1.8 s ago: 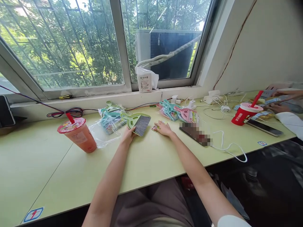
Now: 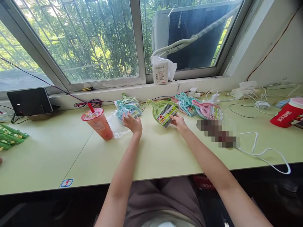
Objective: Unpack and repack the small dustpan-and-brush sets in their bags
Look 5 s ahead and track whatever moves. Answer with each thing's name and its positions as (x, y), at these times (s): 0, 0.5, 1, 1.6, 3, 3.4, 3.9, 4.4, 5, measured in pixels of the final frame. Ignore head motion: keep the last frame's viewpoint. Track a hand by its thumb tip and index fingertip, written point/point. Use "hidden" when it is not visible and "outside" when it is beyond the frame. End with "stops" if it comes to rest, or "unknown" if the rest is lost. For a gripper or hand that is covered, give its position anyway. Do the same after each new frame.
green dustpan and brush set: (164, 112) (169, 109) (168, 110) (173, 121) (160, 114) (159, 113) (158, 112) (158, 111) (160, 114)
printed paper label card: (167, 115) (172, 112) (171, 112) (179, 120) (162, 117) (162, 115) (160, 117) (160, 116) (164, 117)
clear plastic bag: (120, 126) (145, 108) (148, 117) (145, 119) (143, 105) (148, 103) (157, 99) (157, 101) (157, 104)
left hand: (139, 118)/(133, 112) (158, 122)/(157, 123) (153, 126)/(152, 122) (146, 124)/(147, 125) (146, 116)/(147, 117) (156, 119)/(153, 117) (151, 114)/(149, 110) (152, 113)/(152, 111) (160, 120)/(156, 115)
right hand: (169, 116)/(170, 114) (175, 113)/(176, 112) (175, 113)/(175, 111) (179, 119)/(179, 117) (164, 116)/(165, 116) (161, 117)/(162, 117) (163, 116)/(164, 116) (163, 115)/(165, 115) (164, 114)/(169, 110)

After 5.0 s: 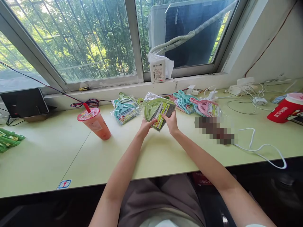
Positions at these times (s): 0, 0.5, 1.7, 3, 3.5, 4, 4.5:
green dustpan and brush set: (158, 112) (153, 111) (160, 115) (150, 112) (147, 111) (149, 113) (154, 113)
printed paper label card: (161, 115) (154, 113) (164, 117) (163, 122) (163, 132) (163, 117) (164, 120)
clear plastic bag: (152, 102) (146, 108) (155, 109) (145, 109) (142, 107) (150, 106) (152, 108)
left hand: (157, 119)/(153, 113) (150, 117)/(151, 115) (157, 122)/(156, 117) (146, 117)/(145, 113) (142, 116)/(141, 113) (144, 115)/(145, 114) (145, 114)/(148, 115)
right hand: (161, 112)/(167, 108) (158, 116)/(158, 111) (173, 113)/(171, 115) (174, 105)/(171, 105) (169, 133)/(167, 130) (167, 116)/(165, 118) (170, 115)/(170, 115)

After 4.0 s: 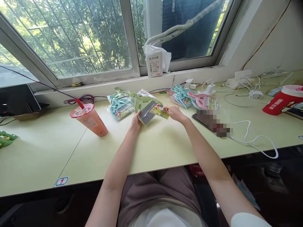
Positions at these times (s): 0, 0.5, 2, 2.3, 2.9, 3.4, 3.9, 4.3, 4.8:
green dustpan and brush set: (146, 108) (151, 108) (152, 108) (150, 107) (153, 107) (152, 105) (153, 106) (153, 103) (153, 103)
clear plastic bag: (146, 101) (149, 103) (149, 99) (149, 98) (151, 97) (149, 95) (150, 98) (153, 96) (155, 97)
left hand: (141, 110)/(141, 109) (141, 109)/(145, 110) (150, 115)/(146, 108) (149, 114)/(144, 106) (153, 114)/(148, 107) (152, 113)/(149, 108) (154, 114)/(154, 111) (151, 109)/(152, 108) (154, 111)/(153, 109)
right hand: (164, 111)/(162, 113) (167, 109)/(167, 110) (161, 107)/(162, 112) (159, 110)/(159, 114) (161, 110)/(163, 110) (159, 108)/(162, 106) stops

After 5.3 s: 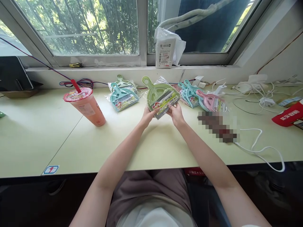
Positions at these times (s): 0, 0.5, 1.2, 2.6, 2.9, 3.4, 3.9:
green dustpan and brush set: (161, 98) (164, 96) (161, 95) (161, 98) (161, 98) (151, 101) (156, 108)
printed paper label card: (165, 103) (167, 100) (166, 101) (165, 103) (164, 104) (154, 103) (157, 111)
clear plastic bag: (162, 94) (165, 93) (163, 93) (162, 98) (162, 100) (152, 102) (156, 109)
left hand: (161, 108)/(158, 104) (163, 109)/(164, 106) (162, 107)/(161, 104) (162, 110)/(160, 106) (161, 110)/(159, 106) (147, 108)/(148, 104) (153, 111)/(154, 109)

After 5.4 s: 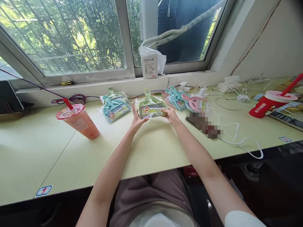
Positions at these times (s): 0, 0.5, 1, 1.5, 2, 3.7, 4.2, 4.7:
green dustpan and brush set: (151, 106) (149, 107) (149, 107) (148, 109) (117, 110) (116, 115) (116, 117) (107, 117)
printed paper label card: (153, 112) (151, 113) (150, 113) (148, 116) (119, 117) (115, 122) (114, 123) (105, 123)
clear plastic bag: (151, 107) (149, 108) (149, 108) (148, 109) (117, 111) (116, 115) (116, 117) (107, 117)
pink dustpan and brush set: (195, 103) (195, 103) (195, 103) (195, 103) (195, 103) (198, 107) (200, 106) (191, 92)
printed paper label card: (203, 106) (203, 106) (203, 106) (203, 106) (203, 106) (204, 109) (204, 109) (197, 96)
clear plastic bag: (197, 104) (197, 104) (197, 104) (197, 104) (197, 104) (200, 108) (202, 107) (193, 93)
left hand: (152, 119)/(139, 103) (141, 114)/(132, 105) (143, 112)/(136, 107) (140, 116)/(139, 111) (109, 121)/(109, 122) (128, 113)/(131, 112) (131, 119)/(133, 119) (120, 119)/(117, 113)
right hand: (160, 109)/(163, 109) (157, 110)/(160, 109) (157, 110)/(159, 109) (156, 113)/(158, 112) (129, 112)/(129, 109) (185, 103)/(186, 101) (189, 99)/(188, 99) (182, 90)/(180, 87)

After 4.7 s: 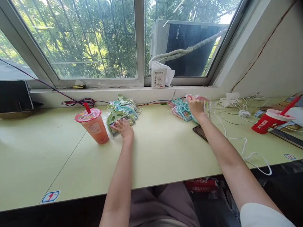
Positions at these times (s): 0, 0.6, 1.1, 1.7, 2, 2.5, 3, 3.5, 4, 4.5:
green dustpan and brush set: (118, 122) (128, 111) (129, 109) (129, 109) (130, 108) (141, 122) stops
printed paper label card: (117, 128) (133, 116) (133, 113) (135, 112) (138, 112) (146, 127) stops
clear plastic bag: (118, 122) (128, 111) (129, 109) (130, 108) (131, 108) (142, 123) stops
pink dustpan and brush set: (202, 105) (164, 124) (162, 131) (162, 133) (161, 134) (164, 132) (167, 123) (163, 117) (154, 112) (166, 116)
printed paper label card: (207, 108) (170, 128) (168, 139) (167, 137) (167, 138) (168, 137) (169, 128) (167, 126) (175, 127) (177, 133)
clear plastic bag: (204, 106) (166, 125) (162, 133) (163, 134) (162, 135) (165, 134) (168, 125) (164, 119) (156, 111) (169, 115)
left hand: (130, 125)/(127, 119) (129, 119)/(129, 113) (126, 115)/(125, 108) (125, 112)/(123, 107) (127, 112)/(129, 107) (148, 126)/(146, 128) (162, 127)/(157, 128) (151, 120)/(149, 120) (146, 120)/(143, 118) (154, 122)/(154, 118)
right hand: (191, 102)/(189, 99) (150, 118)/(144, 116) (162, 128)/(160, 129) (169, 129)/(172, 130) (170, 129)/(170, 126) (169, 129)/(170, 124) (171, 127)/(170, 121) (168, 123)/(174, 118) (173, 122)/(176, 117) (169, 120)/(168, 120)

